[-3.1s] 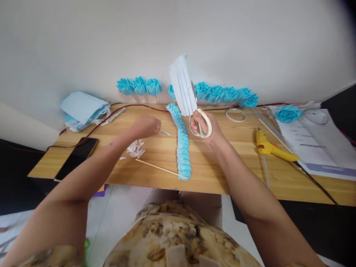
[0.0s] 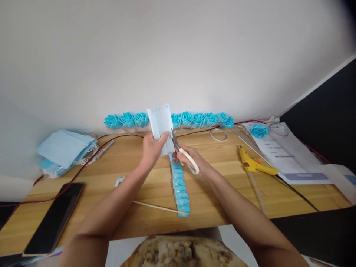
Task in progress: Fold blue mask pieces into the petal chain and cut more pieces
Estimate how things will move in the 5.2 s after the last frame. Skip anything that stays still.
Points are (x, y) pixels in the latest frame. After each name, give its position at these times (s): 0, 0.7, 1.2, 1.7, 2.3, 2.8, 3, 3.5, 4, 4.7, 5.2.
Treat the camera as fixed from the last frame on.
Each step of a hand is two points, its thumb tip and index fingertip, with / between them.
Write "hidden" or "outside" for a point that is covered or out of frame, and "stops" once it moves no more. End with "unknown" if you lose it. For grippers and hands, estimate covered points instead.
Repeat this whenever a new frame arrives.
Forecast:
light blue pleated face mask: (162, 128) (146, 122) (153, 126) (156, 127) (168, 135) (167, 136) (168, 136) (167, 136) (167, 136) (166, 138) (164, 140)
left hand: (168, 131)/(165, 135) (153, 122)/(150, 122) (162, 127)/(161, 130) (164, 129)/(162, 130) (177, 138)/(173, 137) (177, 138)/(174, 138) (177, 138)/(174, 138) (177, 138)/(174, 139) (178, 137)/(174, 139) (174, 133)/(171, 135) (170, 132)/(168, 134)

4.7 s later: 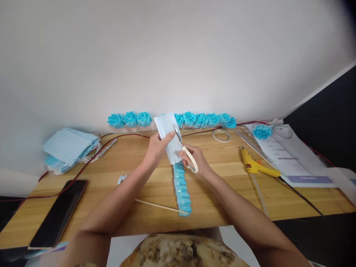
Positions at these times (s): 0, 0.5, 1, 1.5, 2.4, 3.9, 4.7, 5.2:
light blue pleated face mask: (169, 137) (166, 139) (171, 143) (171, 143) (171, 143) (173, 147) stops

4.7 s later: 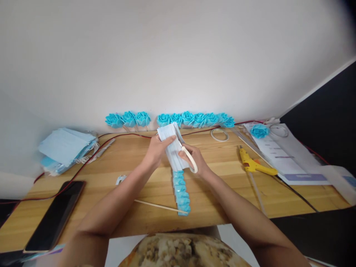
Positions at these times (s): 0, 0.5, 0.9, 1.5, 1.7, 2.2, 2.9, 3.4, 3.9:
light blue pleated face mask: (172, 147) (172, 147) (173, 151) (173, 151) (173, 151) (173, 151) (169, 152) (166, 149) (162, 146)
white-handled scissors: (183, 148) (183, 147) (183, 148) (183, 148) (183, 148) (183, 148) (183, 148) (183, 149) (203, 141)
left hand: (177, 136)/(173, 135) (174, 132)/(172, 134) (176, 135)/(171, 136) (176, 136)/(172, 136) (176, 136)/(173, 136) (176, 136)/(173, 136) (176, 135)/(172, 137) (172, 131)/(169, 134) (167, 127)/(163, 130)
right hand: (176, 153)/(178, 155) (175, 153)/(179, 155) (176, 153)/(177, 154) (175, 153)/(180, 155) (175, 154)/(179, 155) (175, 154)/(179, 155) (175, 153)/(181, 156) (179, 153)/(171, 148) (198, 149)/(188, 137)

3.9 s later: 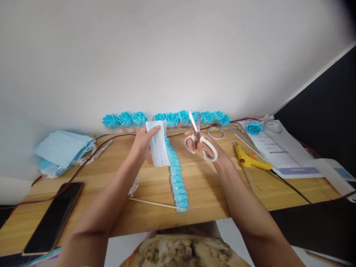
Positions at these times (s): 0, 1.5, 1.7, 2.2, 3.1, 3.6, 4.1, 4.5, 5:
light blue pleated face mask: (159, 144) (165, 155) (173, 143) (174, 136) (179, 162) (173, 173) (172, 166) (163, 154) (143, 139)
white-handled scissors: (198, 138) (193, 137) (203, 131) (210, 125) (189, 122) (189, 129) (185, 127) (169, 115) (186, 128)
left hand: (162, 126)/(159, 129) (172, 137)/(174, 140) (161, 123)/(176, 129) (167, 131)/(167, 130) (160, 164)/(159, 138) (154, 182)/(156, 152) (162, 184)/(162, 168) (158, 161)/(152, 151) (136, 144)/(129, 131)
right hand: (193, 146)/(184, 135) (181, 145)/(183, 132) (191, 134)/(192, 127) (198, 128)/(204, 119) (177, 137)/(173, 119) (175, 146)/(171, 127) (172, 142)/(168, 126) (157, 128)/(154, 110) (171, 138)/(174, 123)

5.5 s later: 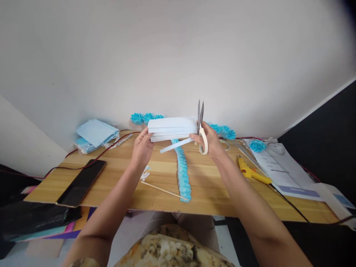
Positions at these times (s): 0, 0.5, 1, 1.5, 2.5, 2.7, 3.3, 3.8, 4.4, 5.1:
light blue pleated face mask: (172, 129) (168, 132) (169, 140) (168, 132) (164, 130) (158, 124) (164, 123) (163, 126) (161, 129) (162, 129)
white-handled scissors: (201, 128) (195, 129) (196, 133) (197, 132) (194, 134) (195, 134) (190, 138) (186, 144) stops
left hand: (154, 130)/(156, 125) (144, 122)/(163, 117) (187, 144)/(175, 130) (191, 149)/(182, 137) (175, 125)/(173, 128) (169, 119)/(169, 126) (180, 122)/(177, 131) (175, 127)/(173, 135) (178, 131)/(175, 139) (179, 131)/(176, 138)
right hand: (188, 137)/(193, 127) (184, 135)/(187, 126) (185, 135)/(188, 128) (186, 135)/(189, 127) (184, 136)/(186, 127) (188, 138)/(186, 134) (186, 138)/(179, 138) (181, 144)/(178, 147) (182, 143)/(178, 145) (182, 143)/(182, 149)

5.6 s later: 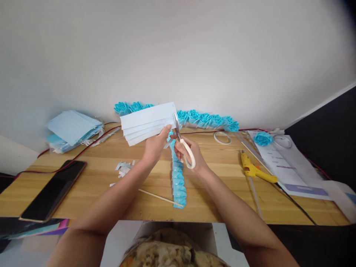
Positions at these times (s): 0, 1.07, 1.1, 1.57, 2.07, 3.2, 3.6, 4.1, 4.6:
left hand: (170, 125)/(166, 136) (165, 123)/(164, 130) (165, 123)/(164, 130) (169, 125)/(168, 116) (170, 126)/(169, 125) (165, 122)/(164, 117) (166, 124)/(158, 111) (170, 124)/(164, 113) (175, 124)/(169, 114)
right hand: (174, 142)/(171, 143) (170, 146)/(171, 146) (171, 146)/(171, 148) (175, 145)/(174, 149) (174, 144)/(178, 151) (169, 146)/(171, 145) (175, 145)/(172, 147) (175, 143)/(176, 148) (175, 141)/(177, 149)

